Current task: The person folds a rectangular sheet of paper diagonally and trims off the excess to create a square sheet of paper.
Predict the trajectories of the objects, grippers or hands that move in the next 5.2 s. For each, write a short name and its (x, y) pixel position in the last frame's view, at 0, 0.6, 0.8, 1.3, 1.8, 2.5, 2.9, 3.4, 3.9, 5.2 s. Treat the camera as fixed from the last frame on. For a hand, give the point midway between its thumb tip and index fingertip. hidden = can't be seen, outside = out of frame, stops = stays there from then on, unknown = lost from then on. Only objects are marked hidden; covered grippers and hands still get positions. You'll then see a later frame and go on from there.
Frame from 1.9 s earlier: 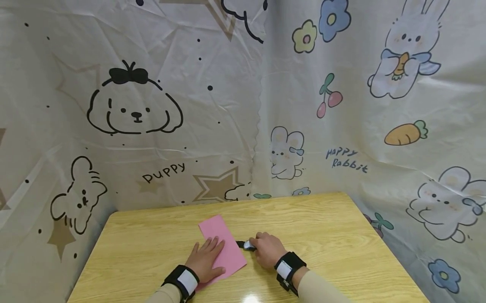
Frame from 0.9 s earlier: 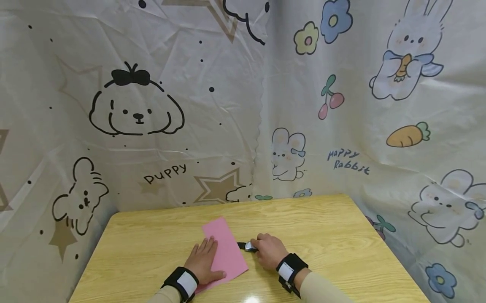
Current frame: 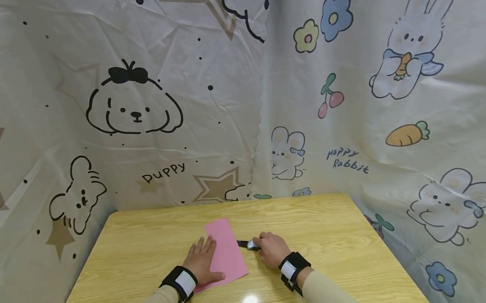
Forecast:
black and silver utility knife: (253, 245) (260, 244) (257, 244) (255, 243) (257, 243) (260, 242) (251, 240) (257, 239) (250, 237) (249, 235)

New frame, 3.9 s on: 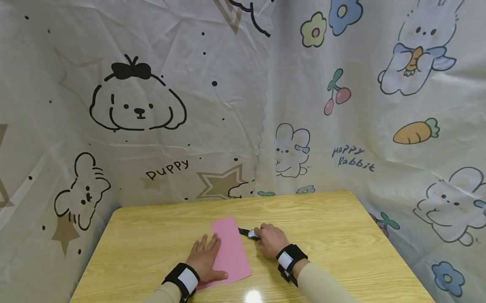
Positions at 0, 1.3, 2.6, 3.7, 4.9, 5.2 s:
black and silver utility knife: (254, 235) (253, 232) (260, 233) (259, 229) (297, 233) (297, 231)
right hand: (252, 233) (252, 232) (258, 233) (257, 230) (290, 235) (283, 230)

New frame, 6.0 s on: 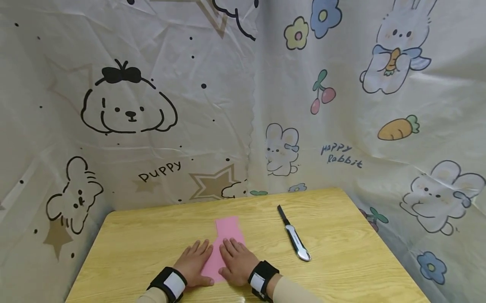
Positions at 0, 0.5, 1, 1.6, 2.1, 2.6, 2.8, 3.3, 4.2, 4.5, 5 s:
large pink paper sheet: (214, 263) (224, 258) (227, 256) (228, 254) (226, 252) (221, 244) (223, 241) (225, 244) (225, 249) stops
narrow pink paper strip: (232, 237) (263, 235) (271, 234) stops
left hand: (210, 261) (210, 260) (215, 259) (214, 257) (215, 247) (207, 232) (208, 235) (204, 234) (203, 244) (205, 244) (227, 259)
right hand: (216, 253) (245, 245) (252, 243) (234, 239) (232, 243) (234, 234) (237, 230) (241, 225) (230, 234) (223, 243) (224, 242)

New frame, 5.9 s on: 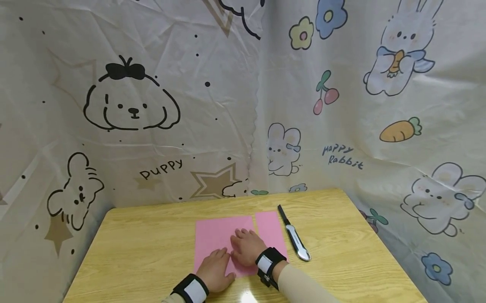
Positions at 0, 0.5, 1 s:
right hand: (227, 240) (232, 230) (235, 230)

